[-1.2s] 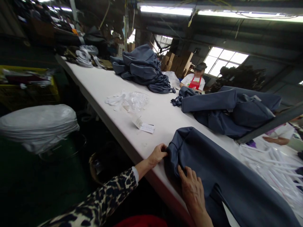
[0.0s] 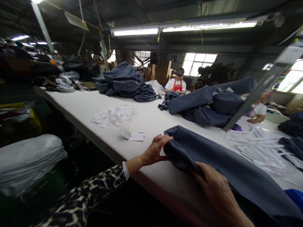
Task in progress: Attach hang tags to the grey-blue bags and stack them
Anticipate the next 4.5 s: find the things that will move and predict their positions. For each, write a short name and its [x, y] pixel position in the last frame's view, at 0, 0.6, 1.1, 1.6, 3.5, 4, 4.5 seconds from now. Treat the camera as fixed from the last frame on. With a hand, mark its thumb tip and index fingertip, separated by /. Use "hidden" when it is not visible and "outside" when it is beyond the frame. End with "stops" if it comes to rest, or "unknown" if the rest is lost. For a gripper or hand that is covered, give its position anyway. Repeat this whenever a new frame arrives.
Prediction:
grey-blue bag: [227, 172] [222, 158] [233, 169] [233, 171] hidden hidden [198, 193]
left hand: [171, 161]/[172, 138] [180, 147]/[183, 149] [186, 144]/[189, 144] [189, 170]/[192, 162] unknown
right hand: [196, 172]/[193, 166] [223, 176]/[221, 170] [211, 182]/[215, 165] [210, 177]/[211, 173] unknown

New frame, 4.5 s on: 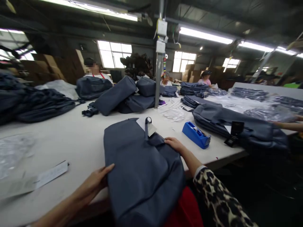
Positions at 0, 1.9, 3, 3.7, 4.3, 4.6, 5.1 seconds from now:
grey-blue bag: [142, 167] [160, 133] [150, 140] [156, 141] [162, 137] [162, 140] [170, 136]
left hand: [117, 165]/[119, 168] [177, 133]/[176, 136] [181, 138]/[177, 140] [180, 141]/[178, 142] [180, 134]/[178, 137] [183, 138]/[184, 136] [185, 145]/[185, 143]
right hand: [164, 141]/[162, 142] [190, 142]/[187, 140] [187, 140]/[186, 141] [187, 151]/[189, 148] [190, 153]/[190, 157] [189, 157]/[192, 158] unknown

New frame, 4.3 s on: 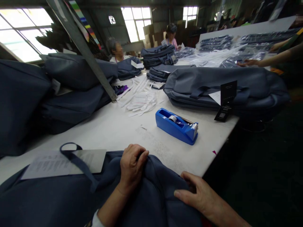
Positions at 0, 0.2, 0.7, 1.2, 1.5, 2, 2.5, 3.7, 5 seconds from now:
grey-blue bag: [97, 195] [106, 193] [131, 159] [121, 166] outside [77, 215] [109, 182] [101, 189] [72, 223]
left hand: [146, 150]/[145, 156] [155, 152]/[157, 145] [163, 162]/[163, 156] [162, 171]/[152, 167] [142, 161]/[132, 173] [147, 165]/[136, 175] [150, 163]/[144, 172] [150, 159]/[142, 169] [163, 155]/[155, 160]

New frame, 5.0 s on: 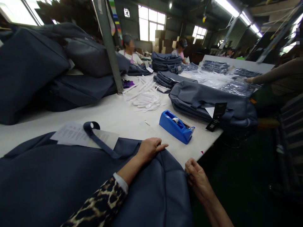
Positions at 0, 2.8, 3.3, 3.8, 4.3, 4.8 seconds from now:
grey-blue bag: [95, 180] [122, 176] [91, 184] [108, 173] [133, 184] [122, 212]
bunch of black and white hang tags: [84, 137] [84, 137] [84, 137] [84, 137] [84, 137] outside
left hand: [167, 145]/[158, 148] outside/[114, 201] [91, 179]/[108, 165] outside/[108, 200] outside/[107, 207] outside/[67, 219]

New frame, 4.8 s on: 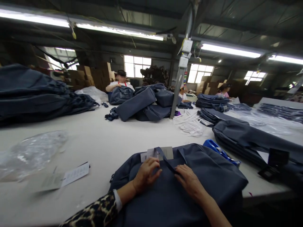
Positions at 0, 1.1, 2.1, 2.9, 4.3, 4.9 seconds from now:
grey-blue bag: [178, 186] [182, 187] [186, 185] stops
bunch of black and white hang tags: [157, 154] [156, 157] [162, 159] [160, 161] [154, 164] [155, 164]
left hand: [159, 170]/[160, 167] [153, 155]/[151, 152] [161, 161]/[160, 158] [161, 165]/[157, 156] [155, 165]/[158, 160] [147, 159]/[150, 159]
right hand: [177, 175]/[174, 172] [167, 165]/[168, 155] [162, 158]/[159, 162] [164, 158]/[160, 164] unknown

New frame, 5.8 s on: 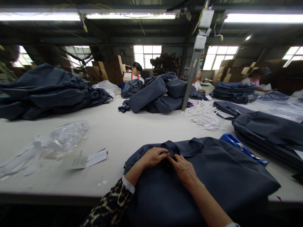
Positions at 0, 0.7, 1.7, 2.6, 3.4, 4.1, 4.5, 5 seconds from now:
bunch of black and white hang tags: [167, 159] [163, 153] [165, 152] [163, 149] [168, 149] [167, 148] [163, 147] [158, 150]
left hand: [168, 157]/[169, 154] [156, 148]/[156, 143] [162, 142]/[163, 143] [158, 137]/[157, 139] [156, 136]/[155, 139] [157, 138]/[155, 141] [152, 136]/[151, 138] [143, 138]/[141, 140]
right hand: [175, 164]/[168, 158] [177, 165]/[167, 157] [176, 166]/[165, 157] [175, 164]/[167, 156] [175, 155]/[180, 146] [176, 159]/[174, 152] [180, 163]/[172, 158] [180, 167]/[172, 164]

